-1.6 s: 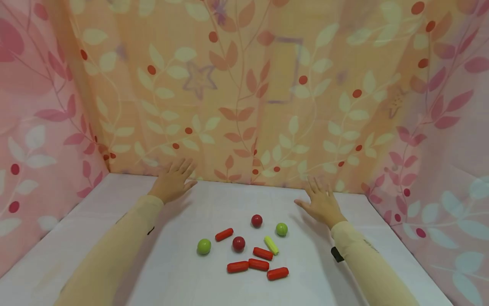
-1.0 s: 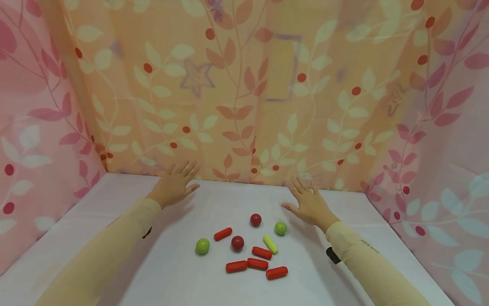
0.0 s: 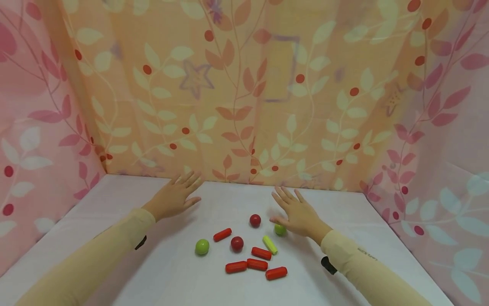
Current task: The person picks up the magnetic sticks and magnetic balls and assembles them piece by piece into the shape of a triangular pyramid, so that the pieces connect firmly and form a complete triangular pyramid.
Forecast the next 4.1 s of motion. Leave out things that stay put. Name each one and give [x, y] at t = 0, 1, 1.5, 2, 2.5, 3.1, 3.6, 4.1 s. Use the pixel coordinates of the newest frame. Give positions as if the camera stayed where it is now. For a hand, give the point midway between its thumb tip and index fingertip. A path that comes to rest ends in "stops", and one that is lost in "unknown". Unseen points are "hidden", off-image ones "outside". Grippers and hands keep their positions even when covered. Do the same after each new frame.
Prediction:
left hand: [199, 190] [207, 201] unknown

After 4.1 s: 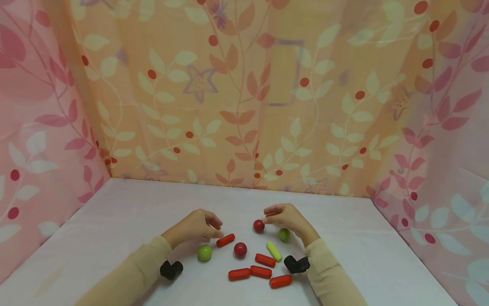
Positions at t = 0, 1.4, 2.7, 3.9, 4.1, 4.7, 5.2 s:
red magnetic stick: [225, 241] [226, 241] [232, 225] [237, 226] stops
left hand: [221, 234] [222, 243] [225, 227] [231, 228] stops
right hand: [262, 217] [258, 223] [255, 222] stops

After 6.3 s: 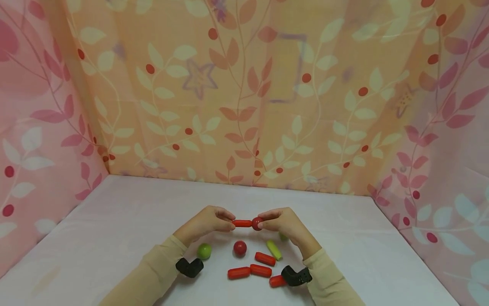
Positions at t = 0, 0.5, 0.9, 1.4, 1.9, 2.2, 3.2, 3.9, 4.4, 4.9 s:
red magnetic ball: [240, 248] [240, 248] [240, 248] [240, 248] [240, 249] [236, 240] [228, 220] stops
left hand: [234, 226] [234, 231] [238, 241] [240, 246] [239, 248] [236, 240] [227, 219] stops

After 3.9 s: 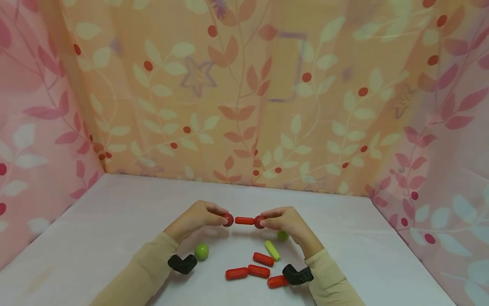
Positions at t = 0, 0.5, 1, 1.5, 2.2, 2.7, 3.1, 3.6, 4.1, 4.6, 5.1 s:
red magnetic stick: [244, 220] [243, 221] [243, 222] [246, 225] [248, 229] [250, 232] [251, 233] [251, 230] [254, 225] stops
red magnetic ball: [260, 222] [258, 224] [259, 227] [261, 232] [263, 239] [265, 244] [265, 245] [266, 242] [267, 238] stops
red magnetic ball: [228, 219] [228, 217] [228, 218] [232, 218] [235, 221] [238, 222] [238, 222] [239, 220] [243, 214] stops
left hand: [227, 219] [226, 217] [227, 217] [230, 217] [234, 218] [237, 219] [237, 220] [236, 219] [238, 240] [239, 264] [237, 278]
right hand: [259, 220] [258, 221] [256, 223] [253, 228] [251, 231] [250, 232] [250, 232] [251, 229] [254, 223] stops

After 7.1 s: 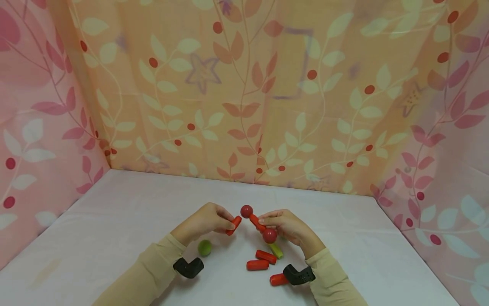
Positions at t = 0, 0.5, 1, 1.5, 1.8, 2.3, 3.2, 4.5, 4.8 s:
red magnetic ball: [270, 235] [269, 236] [264, 236] [261, 241] [262, 243] [263, 246] [263, 241] stops
red magnetic stick: [234, 225] [235, 224] [235, 218] [235, 219] [236, 219] [238, 221] [239, 215] stops
left hand: [234, 227] [234, 225] [233, 218] [234, 218] [235, 219] [237, 221] [232, 216] [204, 246] [206, 246]

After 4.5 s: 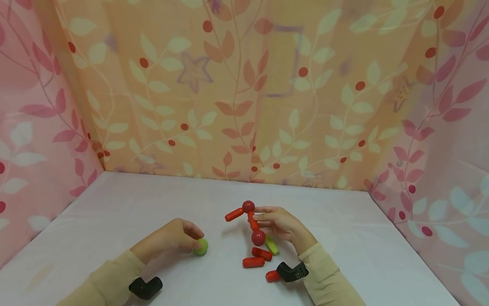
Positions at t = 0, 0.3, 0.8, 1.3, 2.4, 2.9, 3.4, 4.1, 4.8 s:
red magnetic ball: [258, 238] [258, 238] [258, 238] [259, 237] [253, 228] stops
red magnetic ball: [248, 207] [249, 207] [249, 207] [250, 206] [239, 204] stops
green magnetic ball: [200, 247] [202, 246] [217, 227] [222, 220] [217, 222] stops
left hand: [200, 245] [202, 246] [216, 227] [222, 220] [216, 223] stops

